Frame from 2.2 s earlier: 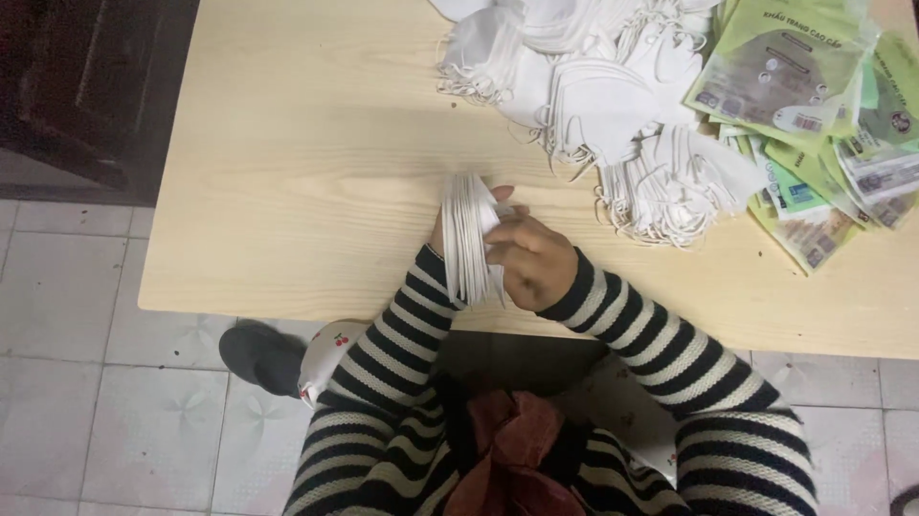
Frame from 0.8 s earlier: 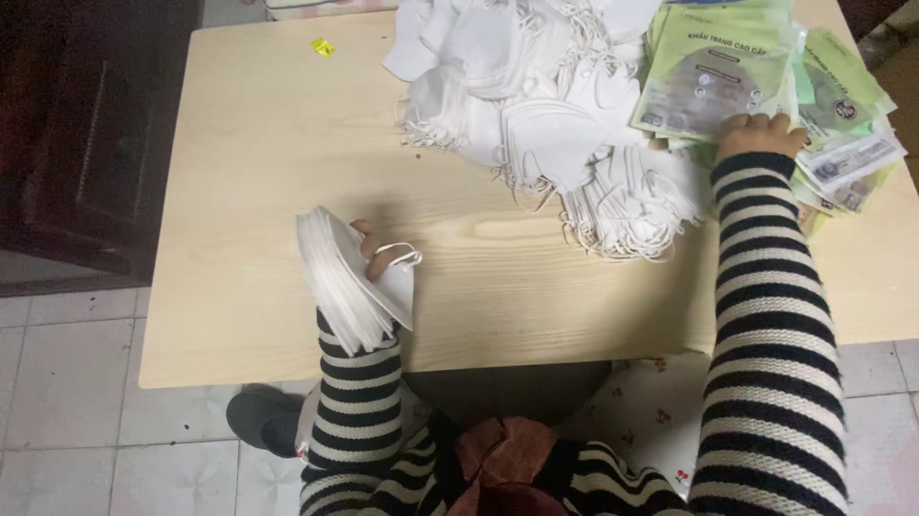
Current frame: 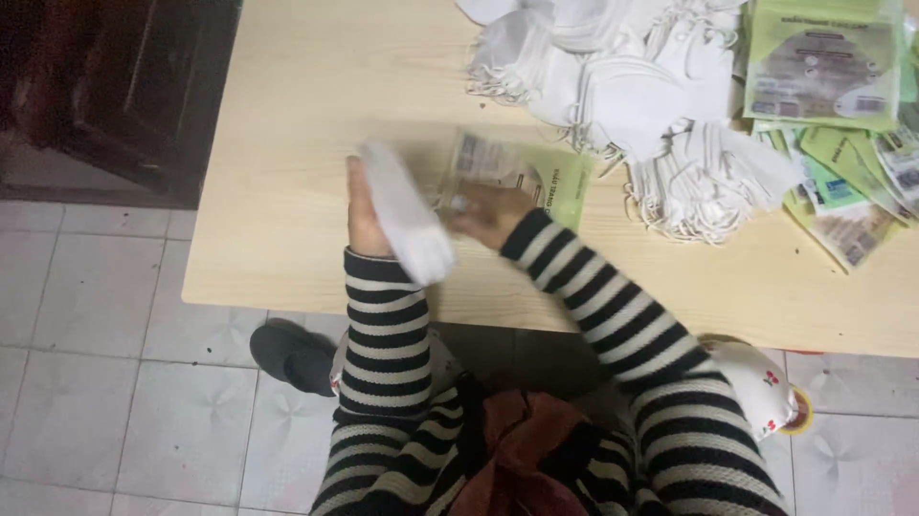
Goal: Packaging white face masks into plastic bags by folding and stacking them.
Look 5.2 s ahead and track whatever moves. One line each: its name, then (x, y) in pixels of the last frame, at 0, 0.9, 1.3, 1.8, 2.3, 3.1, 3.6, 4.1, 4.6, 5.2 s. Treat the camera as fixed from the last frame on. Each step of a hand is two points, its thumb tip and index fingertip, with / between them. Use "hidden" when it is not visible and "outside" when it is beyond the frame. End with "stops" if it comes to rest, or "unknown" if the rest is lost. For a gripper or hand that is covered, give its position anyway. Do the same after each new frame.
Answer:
stack of white face masks: (406, 212) (609, 215) (615, 244) (625, 246) (671, 200) (542, 220) (533, 224) (493, 242) (474, 279) (337, 151)
green printed plastic bag: (520, 183) (527, 194) (527, 194) (527, 194) (518, 193) (486, 194) (475, 194) (511, 232) (489, 270) (343, 148)
left hand: (379, 170)/(393, 163) (579, 256)/(569, 201) (609, 267)/(592, 231) (580, 273)/(574, 242) (546, 240)/(540, 193) (507, 227)/(504, 216) (503, 230)/(497, 213) (554, 273)/(551, 251) (453, 240)/(453, 223) (302, 159)/(308, 175)
right hand: (444, 228)/(450, 186) (619, 218)/(634, 181) (604, 274)/(612, 222) (623, 271)/(632, 230) (646, 220)/(662, 198) (535, 233)/(539, 209) (528, 237)/(533, 216) (517, 242)/(523, 223) (516, 225)/(518, 208) (627, 167)/(628, 162)

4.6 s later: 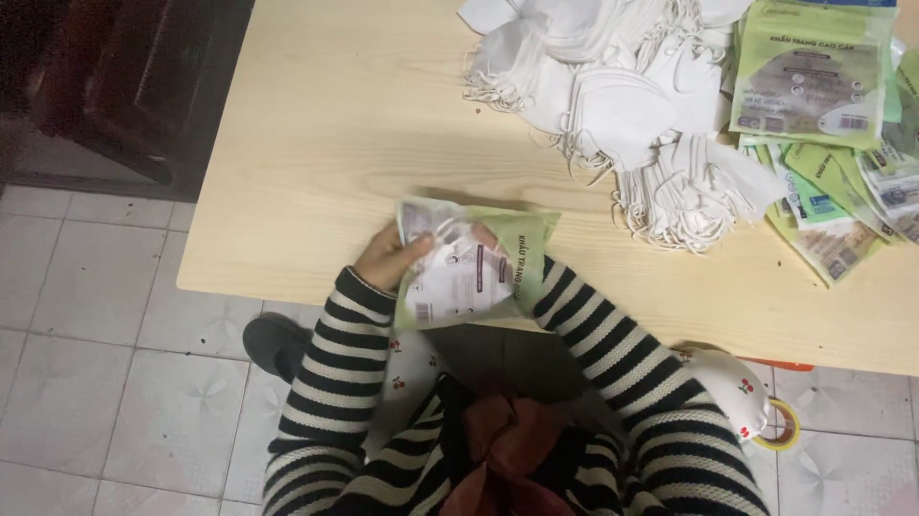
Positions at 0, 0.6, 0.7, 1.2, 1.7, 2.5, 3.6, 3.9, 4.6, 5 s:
stack of white face masks: (457, 269) (332, 147) stops
green printed plastic bag: (471, 261) (338, 144) (330, 139) stops
stack of white face masks: hidden hidden hidden (616, 111) (602, 157) (540, 220) (548, 218) (546, 228) (541, 229) (541, 219)
left hand: (439, 233)/(440, 218) (298, 153)/(305, 170) (302, 155)/(284, 184) (399, 168)/(371, 138) (519, 186)/(500, 153) (509, 199)/(523, 188) (499, 186)/(514, 186) (506, 188)/(520, 190) (508, 193)/(524, 195) (500, 185)/(515, 185)
right hand: (502, 221)/(505, 205) (612, 168)/(613, 164) (637, 155)/(639, 151) (623, 136)/(661, 85) (633, 144)/(628, 145) (615, 132)/(662, 77) (592, 188)/(604, 174) (574, 199)/(582, 189) (563, 201)/(571, 194) (586, 183)/(589, 177)

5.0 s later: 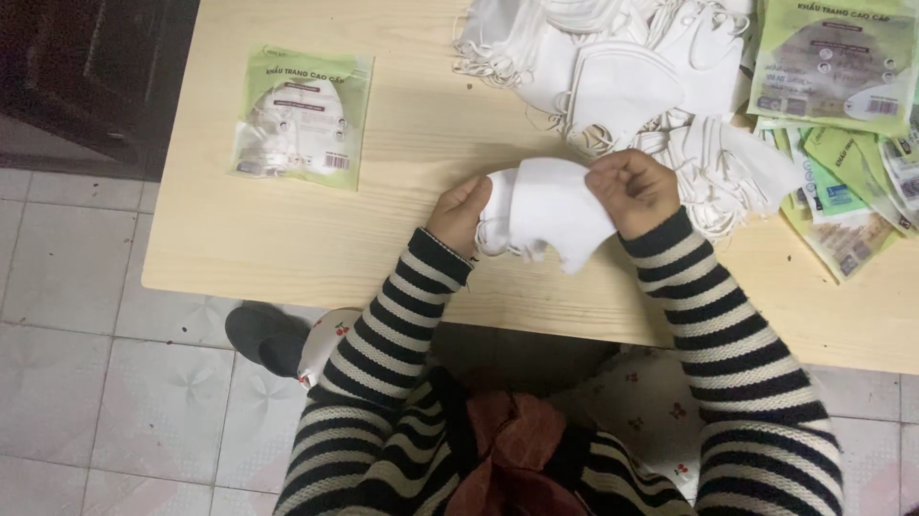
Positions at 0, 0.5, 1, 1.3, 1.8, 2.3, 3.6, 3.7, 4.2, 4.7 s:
stack of white face masks: (534, 212) (537, 225) (527, 208) (519, 203) (505, 195) (511, 199) (508, 205) (499, 202) (500, 198) (523, 218)
small stack of white face masks: (622, 90) (622, 90) (614, 88) (597, 134) (584, 182) (579, 173) stops
left hand: (489, 174)/(506, 173) (511, 195)/(520, 193) (500, 186)/(515, 174) (484, 175)/(496, 165) (471, 168)/(480, 156) (475, 173)/(483, 164) (474, 180)/(484, 168) (470, 178)/(481, 166) (474, 174)/(488, 161) (486, 177)/(504, 174)
right hand: (585, 173)/(589, 167) (555, 187)/(560, 179) (628, 95)/(675, 48) (619, 139)/(636, 133) (598, 186)/(609, 156) (598, 177)/(606, 155) (606, 160)/(609, 143) (624, 150)/(623, 129) (600, 171)/(607, 144) (545, 199)/(545, 181)

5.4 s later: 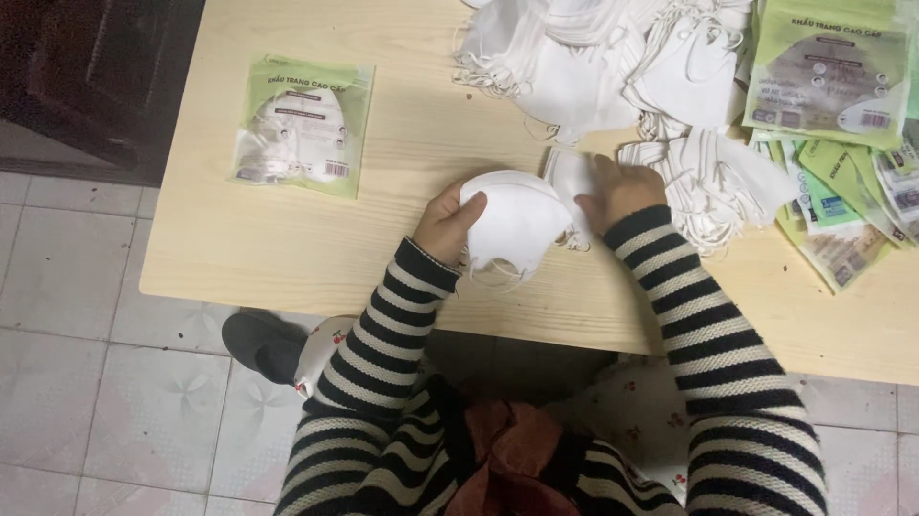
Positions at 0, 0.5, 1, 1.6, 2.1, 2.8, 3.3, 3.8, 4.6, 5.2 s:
stack of white face masks: (513, 221) (505, 216) (522, 226) (515, 222) (513, 221) (525, 226) (519, 228) (503, 214) (478, 204) (517, 233)
left hand: (482, 192)/(488, 176) (475, 191)/(483, 176) (481, 190)/(494, 180) (484, 194)/(491, 179) (481, 190)/(487, 176) (480, 191)/(489, 178) (497, 202)/(502, 184) (463, 189)/(439, 144) (463, 191)/(475, 180) (502, 199)/(507, 199)
right hand: (579, 198)/(596, 157) (615, 156)/(628, 149) (552, 205)/(560, 197) (581, 190)/(603, 160) (587, 188)/(598, 179) (558, 200)/(564, 189) (556, 184)/(559, 181) (573, 200)/(593, 157) (615, 154)/(636, 133) (541, 206)/(547, 165)

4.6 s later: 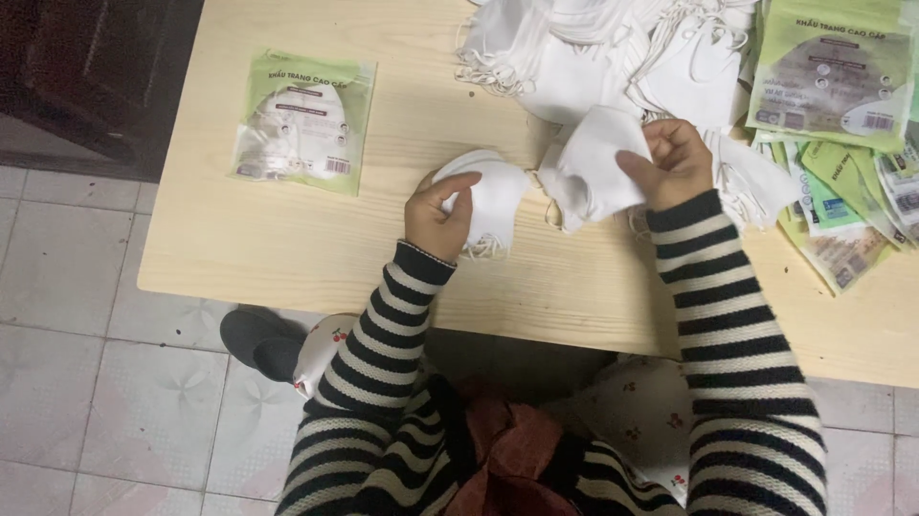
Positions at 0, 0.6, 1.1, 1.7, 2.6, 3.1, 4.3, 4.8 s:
stack of white face masks: (481, 201) (520, 230) (492, 212) (487, 211) (520, 231) (526, 237) (520, 225) (519, 228)
small stack of white face masks: (560, 183) (560, 183) (560, 183) (573, 184) (551, 236) hidden hidden hidden
fanned bundle of white face masks: (738, 181) (738, 181) (738, 181) (738, 181) (738, 181) (738, 181) (679, 194) (662, 200)
left hand: (466, 187)/(478, 176) (505, 195)/(510, 196) (473, 182)/(477, 177) (467, 181)/(477, 178) (489, 193)/(503, 200) (499, 190)/(519, 201) (489, 194)/(501, 189) (490, 196)/(505, 192)
right hand: (619, 152)/(640, 131) (544, 203)/(550, 162) (574, 190)/(606, 140) (572, 193)/(592, 143) (585, 208)/(586, 211) (545, 215)/(542, 199) (580, 202)/(638, 204) (652, 196)/(686, 151)

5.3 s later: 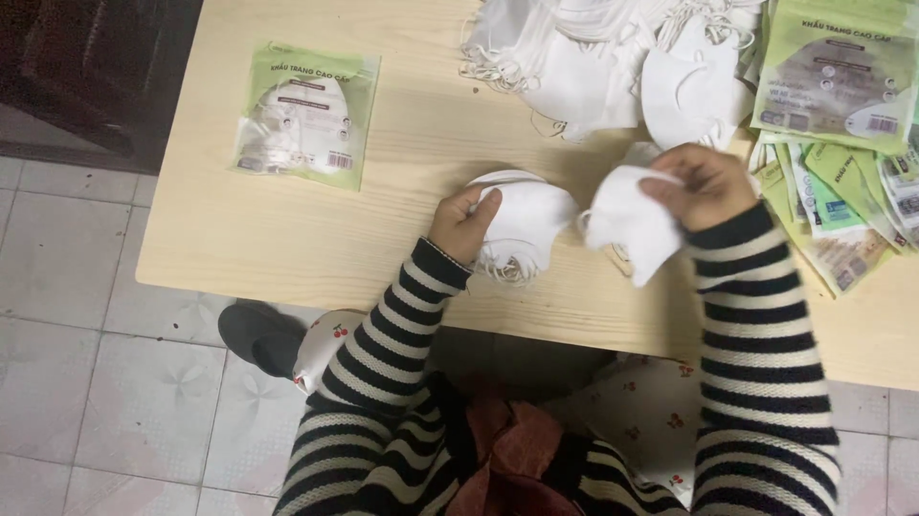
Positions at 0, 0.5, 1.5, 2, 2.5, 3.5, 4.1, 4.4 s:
stack of white face masks: (518, 222) (535, 241) (522, 220) (520, 225) (545, 255) (538, 228) (526, 233) (546, 245)
left hand: (497, 192)/(510, 190) (526, 219)/(531, 207) (494, 205)/(515, 202) (499, 188)/(518, 194) (532, 232)/(539, 225) (506, 195)/(522, 195) (506, 200)/(519, 204) (520, 200)/(538, 205)
right hand: (643, 185)/(649, 173) (545, 207)/(548, 191) (694, 143)/(681, 122) (574, 226)/(575, 217) (551, 219)/(554, 209) (653, 195)/(680, 154) (607, 197)/(615, 175) (557, 216)/(564, 203)

